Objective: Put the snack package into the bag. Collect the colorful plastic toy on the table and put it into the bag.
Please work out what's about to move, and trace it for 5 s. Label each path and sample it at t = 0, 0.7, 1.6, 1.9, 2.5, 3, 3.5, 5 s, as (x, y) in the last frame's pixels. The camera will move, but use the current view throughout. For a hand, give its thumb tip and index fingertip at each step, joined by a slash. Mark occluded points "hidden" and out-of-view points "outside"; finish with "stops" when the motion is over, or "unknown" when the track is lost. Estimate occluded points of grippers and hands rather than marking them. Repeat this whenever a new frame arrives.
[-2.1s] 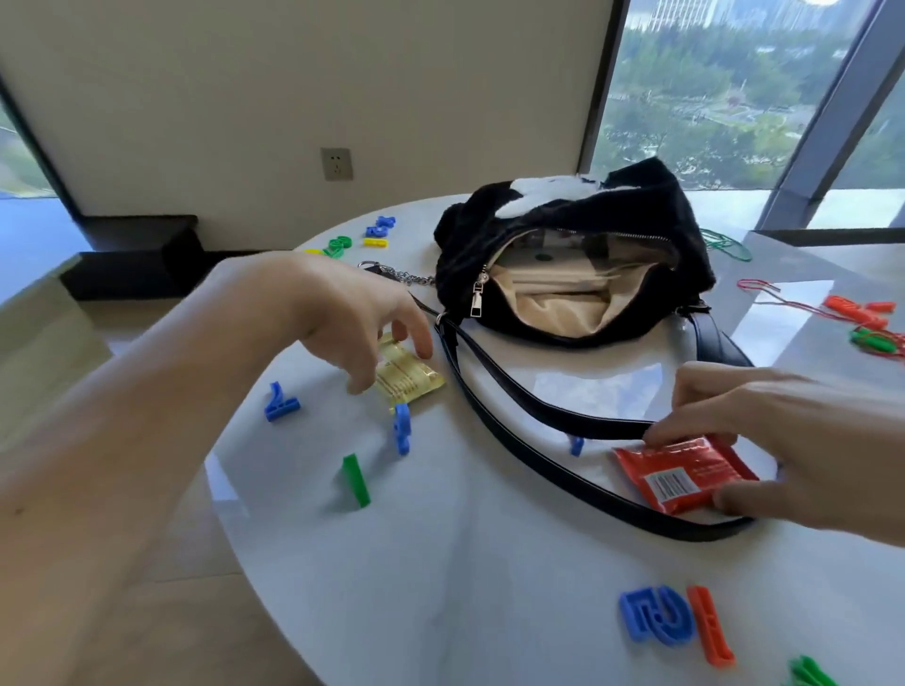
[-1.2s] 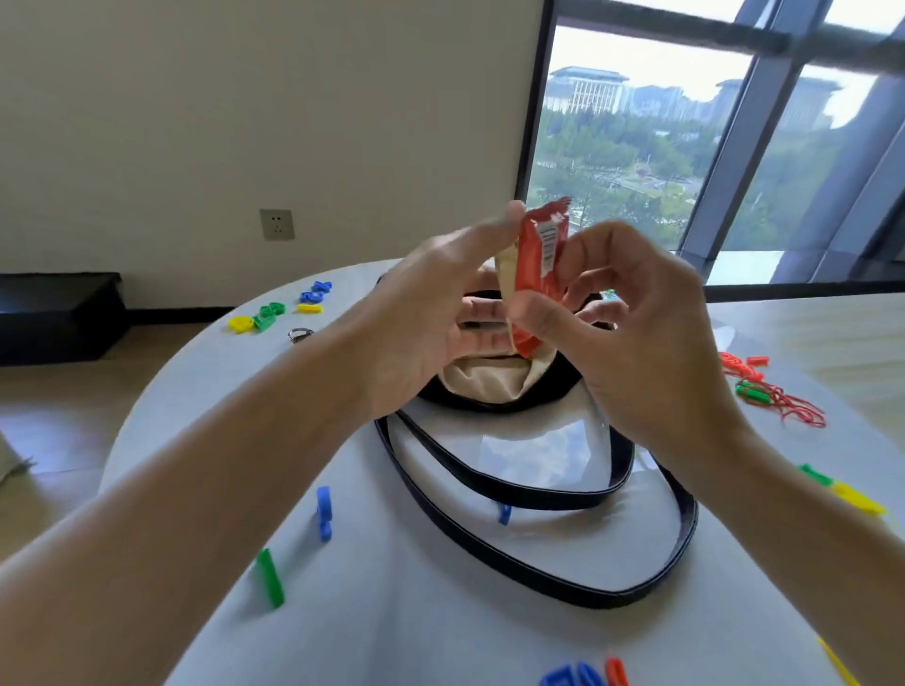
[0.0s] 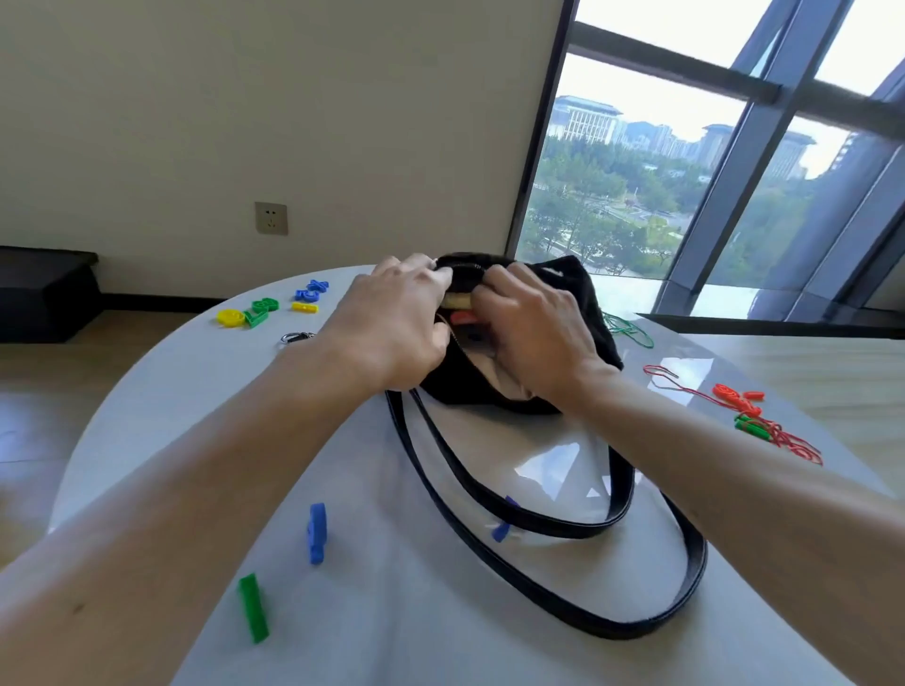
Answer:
red snack packet: (465, 318) (488, 336) stops
yellow snack packet: (457, 300) (487, 323) stops
blue plastic number 2: (317, 533) (317, 533) (317, 533) (338, 512) (488, 456) hidden hidden hidden
small blue plastic piece: (503, 523) (503, 523) (503, 523) (533, 557) (496, 428) hidden hidden hidden
green plastic piece: (253, 607) (253, 607) (253, 607) (253, 607) (253, 607) (253, 607) (339, 553) hidden
left hand: (440, 318)/(442, 283) (456, 368)/(458, 368) (342, 519)/(371, 490) (354, 486)/(404, 469) (494, 344)/(533, 415) (206, 401)/(160, 463) (226, 442)/(201, 440) unknown
right hand: (470, 318)/(487, 319) (532, 400)/(536, 414) (520, 553)/(484, 509) (523, 537)/(511, 519) (494, 440)/(486, 420) outside/(177, 522) (323, 571)/(313, 525) outside/(599, 590)

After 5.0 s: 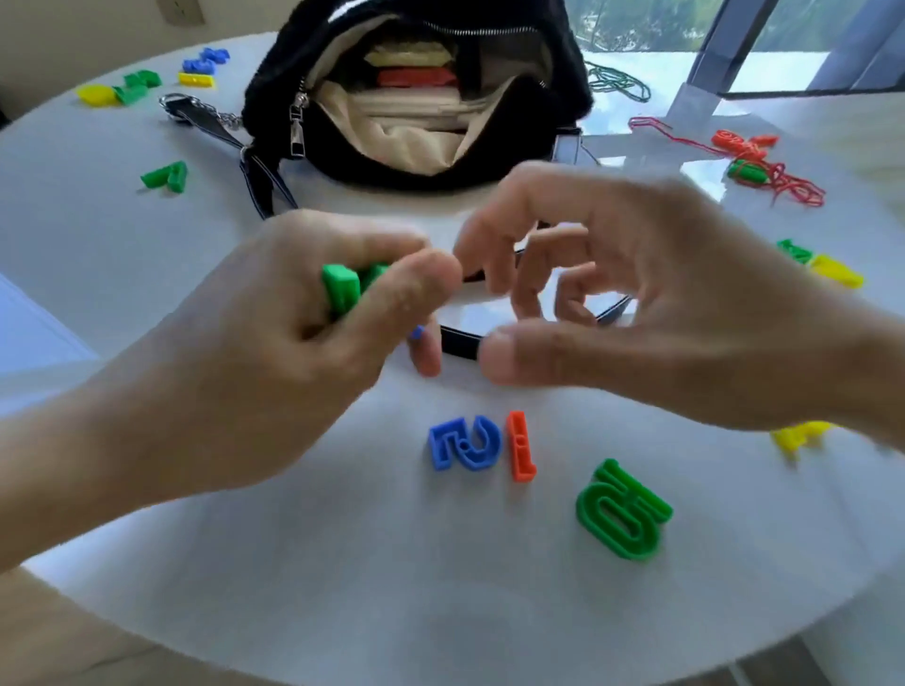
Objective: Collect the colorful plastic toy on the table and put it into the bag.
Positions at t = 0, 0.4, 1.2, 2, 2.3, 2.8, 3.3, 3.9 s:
black plush bag with white bear: (417, 78) (417, 78) (417, 78) (425, 66) (425, 73) (427, 53) (424, 71) (424, 71)
green plastic piece: hidden (442, 493) (406, 162) hidden hidden hidden hidden hidden
blue plastic number 5: (464, 444) (485, 440) (411, 212) hidden hidden hidden hidden hidden
red plastic number 1: (520, 446) (520, 446) (447, 117) hidden hidden hidden hidden hidden
green plastic number 10: (624, 509) (594, 472) (490, 157) (440, 129) hidden hidden hidden hidden
green plastic number 10: hidden hidden hidden hidden hidden (886, 413) (886, 413) (820, 354)
right hand: (451, 358)/(451, 271) (516, 598)/(485, 449) (424, 141)/(427, 105) (491, 89)/(455, 88) (505, 87)/(469, 102) (531, 93)/(507, 87) (884, 197)/(843, 187) (867, 361)/(834, 344)

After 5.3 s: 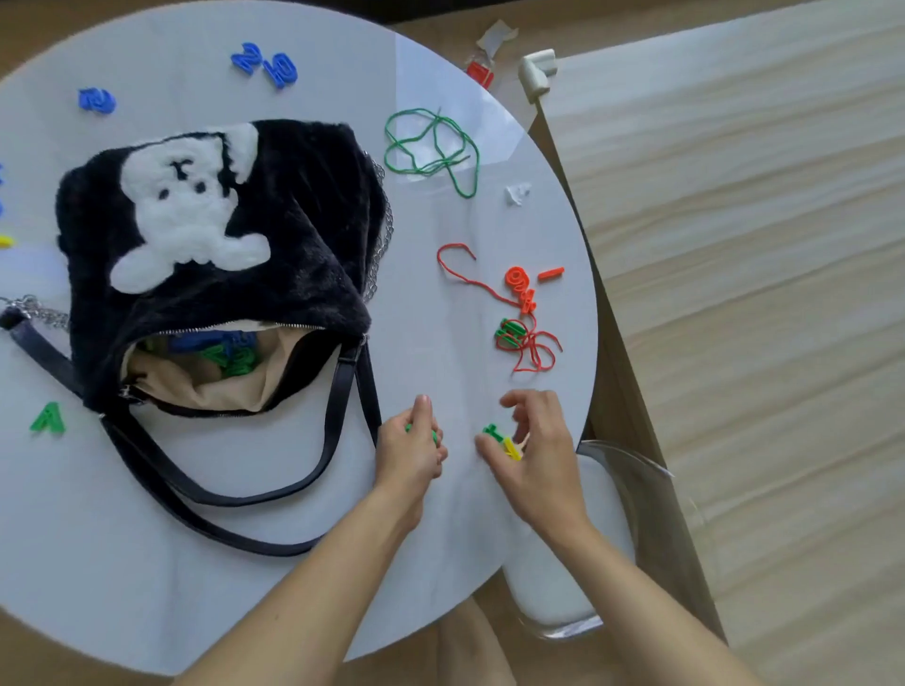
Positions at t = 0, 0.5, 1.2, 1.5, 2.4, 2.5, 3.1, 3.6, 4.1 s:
green plastic number 10: (431, 436) (436, 461) (432, 453) hidden hidden hidden hidden hidden hidden
green plastic number 4: (493, 433) (473, 460) (462, 435) (444, 430) (438, 425) (436, 427) (440, 397) hidden hidden
yellow plastic V shape: (511, 448) (493, 452) (476, 439) (455, 421) (447, 407) (445, 410) (448, 381) (390, 400) hidden
red string with plastic numbers: (519, 311) (519, 311) (519, 311) (519, 311) (504, 322) (499, 326) (474, 350) (390, 422) (198, 397)
left hand: (422, 393)/(433, 425) (427, 417)/(444, 451) (424, 413)/(446, 443) (436, 377)/(483, 404) (449, 377)/(465, 393) (446, 379)/(463, 396) (428, 342)/(477, 360) (399, 363)/(401, 387) (200, 339)/(201, 363)
right hand: (475, 436)/(498, 404) (492, 457)/(488, 424) (473, 451)/(457, 429) (460, 439)/(431, 404) (514, 341)/(499, 300) (518, 342)/(497, 303) (474, 360)/(453, 348) (457, 339)/(446, 310) (391, 382)/(392, 368)

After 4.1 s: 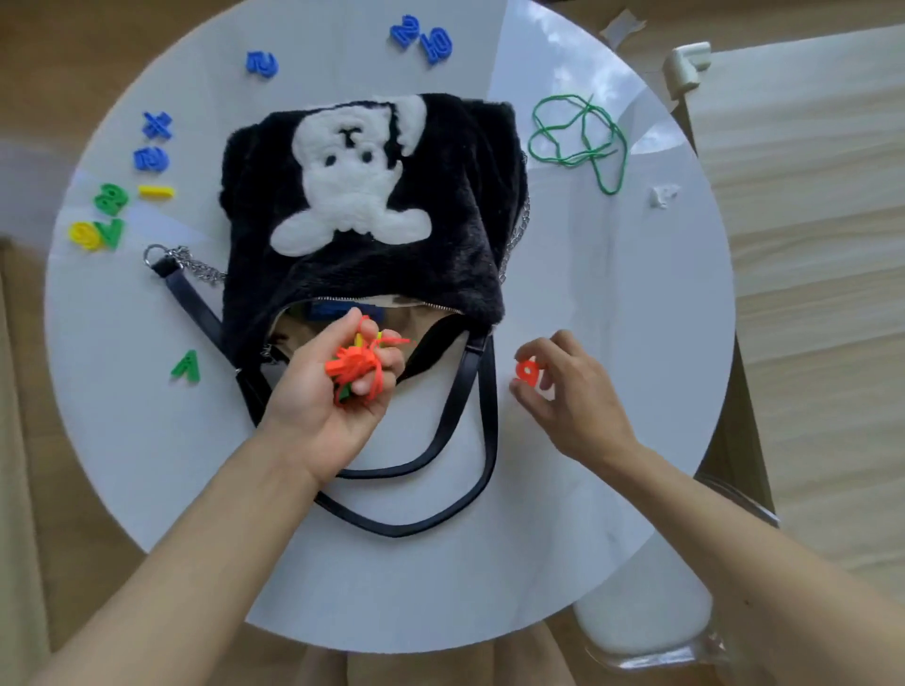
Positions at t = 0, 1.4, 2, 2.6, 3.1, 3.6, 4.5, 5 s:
red string with plastic numbers: (353, 368) (384, 321) stops
white plastic piece: (665, 197) (665, 197) (541, 244) (377, 307) hidden hidden hidden hidden
green plastic number 7: (109, 233) (109, 233) (109, 233) (109, 233) (109, 233) (109, 233) (148, 222) (154, 210)
yellow plastic bar: (156, 191) (156, 191) (156, 191) (156, 191) (156, 191) (156, 191) (162, 210) (176, 208)
blue plastic number 5: (151, 160) (151, 160) (151, 160) (151, 160) (151, 160) (151, 160) (150, 194) (164, 191)
blue plastic X: (157, 126) (157, 126) (157, 126) (157, 126) (157, 126) (157, 126) (168, 161) (175, 180)
left hand: (364, 310)/(371, 334) (387, 331)/(393, 302) (518, 307)/(536, 293) (321, 368)/(341, 363) (183, 364)/(169, 334) (142, 349)/(160, 332) (150, 225)/(118, 179) (136, 211)/(132, 197)
right hand: (517, 379)/(519, 364) (628, 247)/(638, 234) (667, 206)/(663, 215) (380, 334)/(369, 317) (175, 318)/(156, 276) (144, 207)/(121, 114) (151, 210)/(140, 174) (167, 211)/(155, 181)

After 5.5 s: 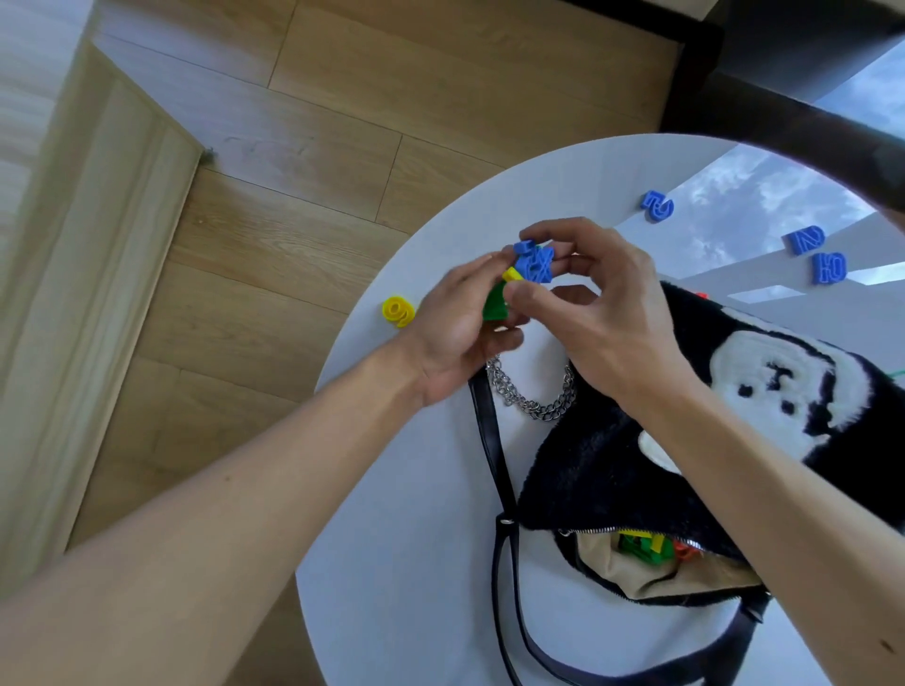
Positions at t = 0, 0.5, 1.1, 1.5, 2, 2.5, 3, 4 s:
yellow plastic number 9: (399, 311) (399, 311) (399, 311) (426, 303) (519, 359) (603, 399) (633, 401) hidden
green plastic number 8: (468, 284) (484, 294) (371, 377) (410, 351) hidden hidden hidden hidden
yellow plastic bar: (512, 274) (483, 348) hidden hidden hidden hidden hidden (733, 498)
blue plastic number 5: (534, 267) (494, 334) (368, 417) (404, 389) (504, 387) (589, 423) (625, 429) (749, 481)
blue plastic number 5: (656, 205) (656, 205) (656, 205) (656, 205) (656, 205) (742, 281) (704, 291) (828, 465)
red plastic symbol: (703, 296) (703, 296) (703, 296) (703, 296) (703, 296) (703, 296) (703, 296) (767, 423)
left hand: (519, 252)/(546, 265) (479, 283)/(518, 288) (373, 371)/(385, 388) (410, 327)/(441, 347) (529, 301)/(543, 346) (627, 346)/(662, 371) (653, 346)/(687, 376) (790, 382)/(843, 437)
right hand: (515, 286)/(521, 240) (488, 362)/(469, 304) (396, 313)/(378, 279) (426, 316)/(418, 279) (640, 223)/(663, 172) (728, 292)/(685, 255) (700, 288)/(662, 265) (799, 468)/(786, 395)

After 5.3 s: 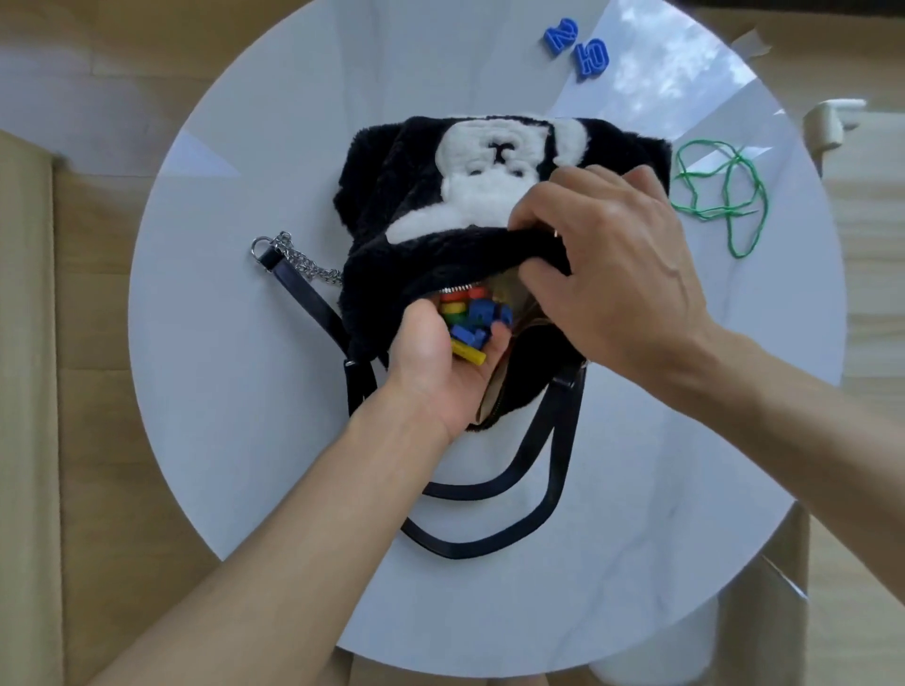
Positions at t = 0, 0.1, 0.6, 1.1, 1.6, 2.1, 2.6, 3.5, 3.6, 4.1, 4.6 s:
yellow plastic bar: (468, 352) (459, 319) hidden hidden hidden hidden hidden hidden hidden hidden hidden
blue plastic number 5: (485, 313) (475, 295) hidden hidden hidden hidden hidden hidden hidden hidden hidden
blue plastic number 2: (561, 35) (561, 35) (561, 35) (561, 35) (596, 88) (644, 162) (717, 274) (484, 421) (496, 387) hidden hidden
blue plastic number 10: (591, 58) (591, 58) (591, 58) (591, 58) (600, 57) (609, 71) (718, 220) hidden hidden hidden hidden
green string: (721, 191) (721, 191) (721, 191) (721, 191) (697, 183) (703, 211) outside (480, 391) (490, 353) (526, 268) (519, 324)
left hand: (458, 301)/(491, 282) (446, 277)/(480, 246) (447, 314)/(448, 311) (516, 296)/(519, 260) (604, 44)/(594, 17) (597, 72)/(605, 52) (717, 244)/(765, 242) (478, 380)/(500, 407) (485, 349)/(512, 369) (495, 258)/(521, 222) (474, 317)/(472, 342)
right hand: (540, 255)/(527, 237) (538, 261)/(524, 240) (506, 295)/(518, 269) (690, 231)/(752, 144) (699, 213)/(697, 223) (709, 235)/(702, 236) outside (560, 342)/(549, 288) (573, 287)/(562, 262) (580, 248)/(573, 218) (572, 359)/(562, 346)

